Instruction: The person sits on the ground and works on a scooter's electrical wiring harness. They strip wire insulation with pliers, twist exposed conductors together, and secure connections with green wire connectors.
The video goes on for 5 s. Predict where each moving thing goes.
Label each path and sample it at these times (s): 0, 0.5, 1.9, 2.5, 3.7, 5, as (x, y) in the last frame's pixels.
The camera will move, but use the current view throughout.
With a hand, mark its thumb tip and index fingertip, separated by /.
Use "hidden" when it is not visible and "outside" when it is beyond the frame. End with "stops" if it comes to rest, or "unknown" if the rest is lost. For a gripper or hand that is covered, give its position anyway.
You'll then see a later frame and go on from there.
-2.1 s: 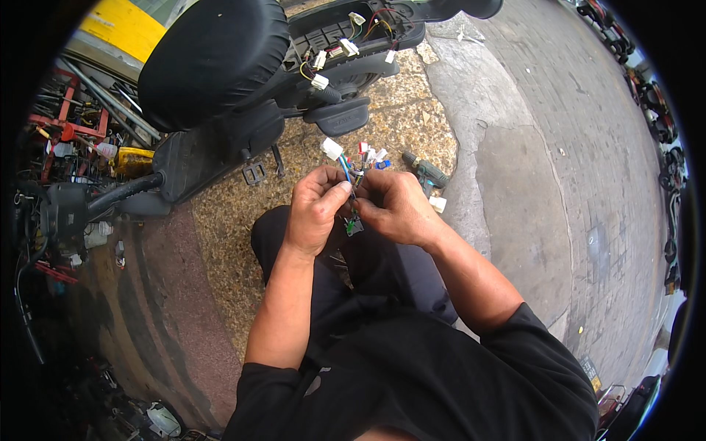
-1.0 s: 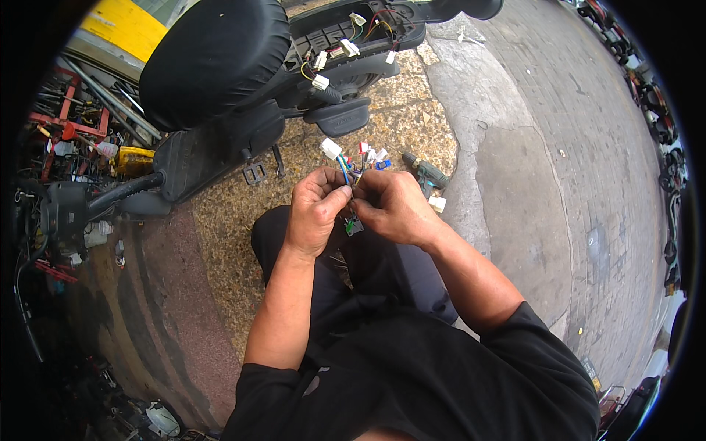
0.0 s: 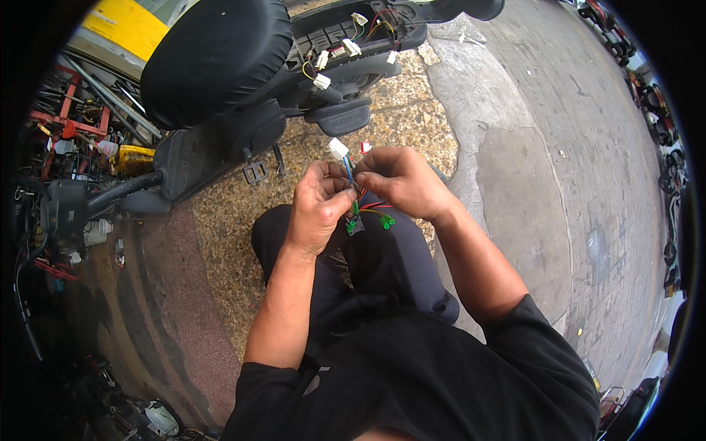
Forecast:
multicolored wiring harness with controller and connectors: (356, 190) (361, 191) (367, 193) (359, 189) (348, 184) (383, 200)
left hand: (353, 189)/(347, 171) (364, 202)/(350, 178) (361, 194)/(360, 194) (354, 196)/(354, 199) (342, 197)/(343, 200) (380, 199)/(385, 203)
right hand: (361, 181)/(364, 181) (358, 181)/(364, 185) (364, 185)/(359, 191) (355, 186)/(367, 192) (354, 202)/(359, 195) (375, 188)/(382, 195)

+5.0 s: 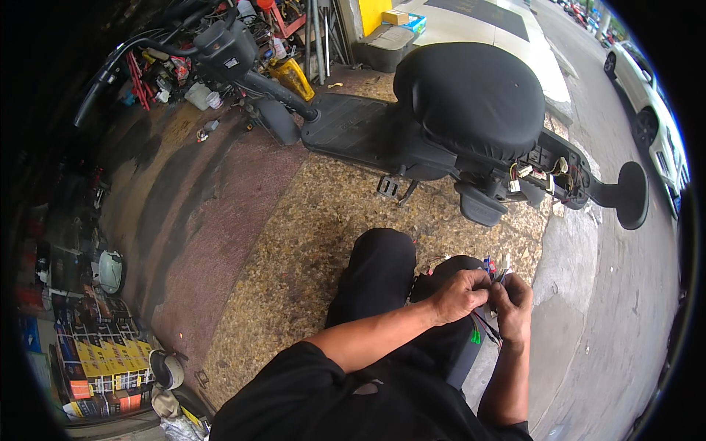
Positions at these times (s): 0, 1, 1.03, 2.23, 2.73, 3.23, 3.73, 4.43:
left hand: (490, 293)/(491, 298) (484, 297)/(485, 300) (484, 298)/(485, 300) (478, 305)/(480, 298) (484, 305)/(479, 304) (481, 302)/(479, 306) (482, 296)/(481, 303) (474, 307)/(479, 304)
right hand: (493, 284)/(494, 292) (517, 295)/(521, 291) (515, 296)/(517, 290) (494, 306)/(493, 297) stops

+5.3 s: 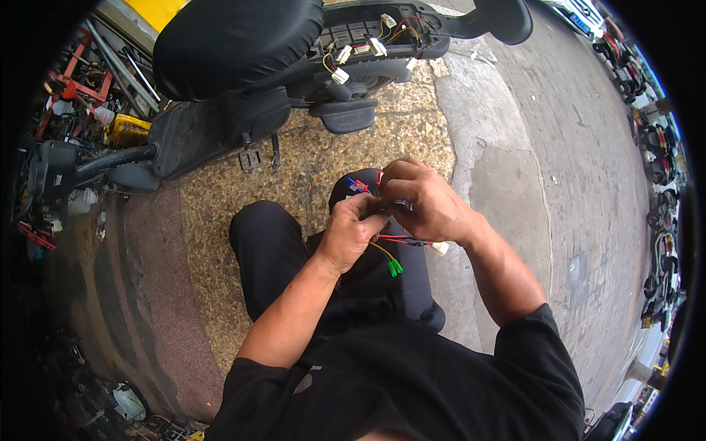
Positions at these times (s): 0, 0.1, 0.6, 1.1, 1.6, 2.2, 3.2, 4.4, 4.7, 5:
multicolored wiring harness with controller and connectors: (383, 214) (383, 214) (382, 210) (379, 211) (376, 209) (374, 211) (386, 217) (364, 227) (367, 227) (368, 232)
left hand: (384, 216)/(388, 212) (384, 215)/(388, 211) (383, 210)/(384, 212) (374, 208)/(377, 213) (371, 205)/(370, 206) (367, 205)/(365, 204) (384, 227)/(380, 226) (359, 247)/(346, 245) (361, 243)/(352, 241) (359, 229)/(350, 226)
right hand: (391, 210)/(388, 203) (396, 209)/(391, 202) (391, 209)/(388, 200) (390, 210)/(392, 204) (386, 211)/(388, 204) (386, 209)/(388, 204) (395, 221)/(388, 220) (377, 228)/(367, 231) (374, 227)/(365, 228) (363, 220)/(363, 220)

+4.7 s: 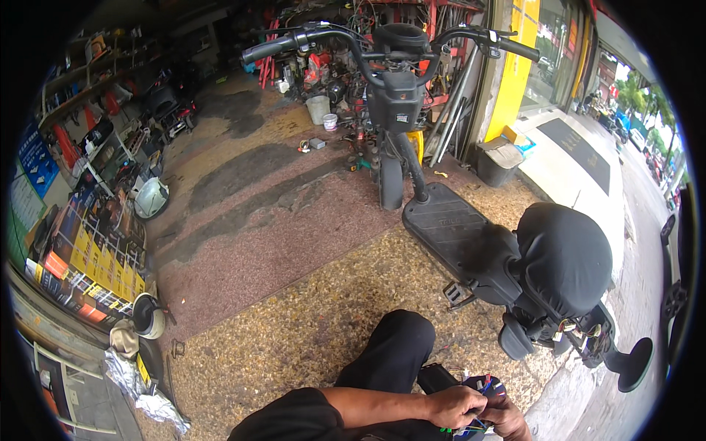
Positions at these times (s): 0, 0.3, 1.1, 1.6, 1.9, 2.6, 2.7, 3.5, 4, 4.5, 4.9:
multicolored wiring harness with controller and connectors: (479, 413) (477, 417) (480, 394) (483, 394) (484, 395) (483, 395) (484, 394) (489, 396) (489, 395) (485, 401) (487, 404)
left hand: (471, 418)/(471, 412) (476, 411)/(475, 405) (480, 391)/(475, 393) (484, 389)/(483, 389) (483, 391)/(481, 390) (481, 384)/(480, 377) (482, 382)/(481, 374) (491, 388)/(489, 380) (492, 387)/(490, 386) (496, 386)/(495, 389) (492, 389)/(495, 390)
right hand: (475, 416)/(471, 412) (482, 408)/(484, 409) (479, 402)/(489, 396) (479, 402)/(489, 398) (476, 403)/(486, 402) (485, 404)/(495, 400) (485, 404)/(494, 400) (494, 397)/(496, 399) (497, 394)/(500, 394) (495, 396)/(499, 396) (495, 399)/(501, 398)

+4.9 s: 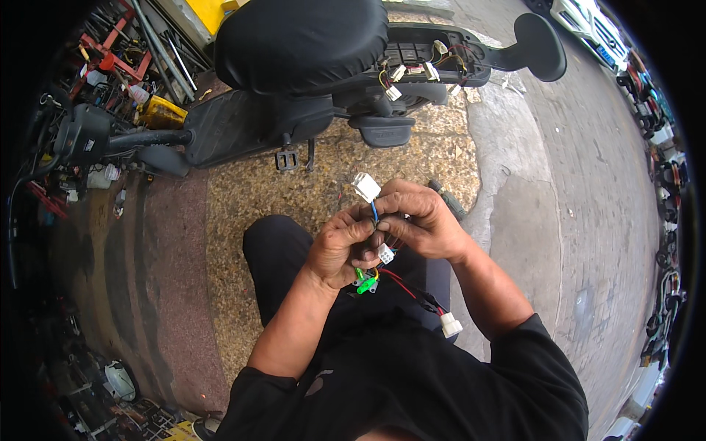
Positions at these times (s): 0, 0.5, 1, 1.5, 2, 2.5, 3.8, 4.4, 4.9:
multicolored wiring harness with controller and connectors: (377, 238) (373, 242) (368, 244) (345, 241) (334, 246) (335, 248) (331, 254) (340, 265) (338, 266)
left hand: (365, 219)/(373, 215) (357, 224)/(358, 217) (361, 225)/(357, 215) (337, 230)/(331, 229) (325, 232)/(318, 228) (328, 236)/(325, 229) (301, 226)/(302, 210) (322, 241)/(317, 224) (329, 246)/(317, 229)
right hand: (380, 226)/(382, 220) (372, 231)/(370, 225) (370, 226)/(373, 221) (345, 232)/(352, 223) (336, 237)/(342, 228) (343, 233)/(349, 231) (337, 220)/(324, 211) (338, 237)/(340, 234) (333, 240)/(340, 240)

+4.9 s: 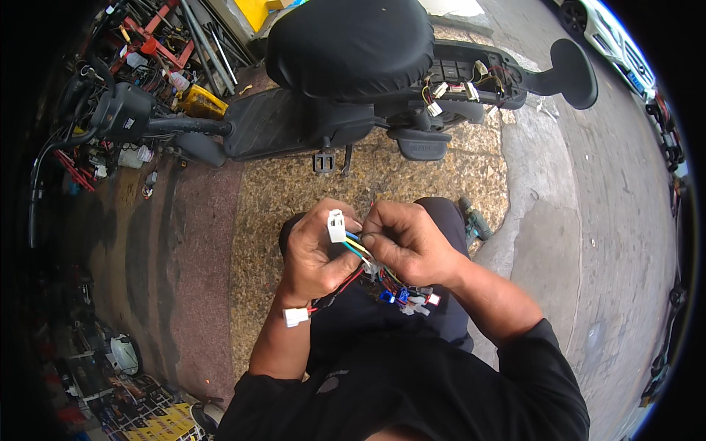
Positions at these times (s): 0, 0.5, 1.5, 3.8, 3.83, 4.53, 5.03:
multicolored wiring harness with controller and connectors: (371, 268) (368, 268) (340, 265) (309, 230) (311, 228) (294, 220) (306, 232)
left hand: (364, 249)/(355, 231) (346, 241)/(357, 236) (329, 241)/(328, 224) (309, 224)/(308, 221) (310, 220)/(309, 220) (286, 203)/(289, 210) (302, 214)/(310, 213)
right hand: (369, 243)/(375, 244) (366, 240)/(369, 243) (357, 244)/(357, 233) (321, 232)/(326, 224) (321, 229)/(324, 220) (322, 198)/(315, 189) (331, 241)/(322, 231)

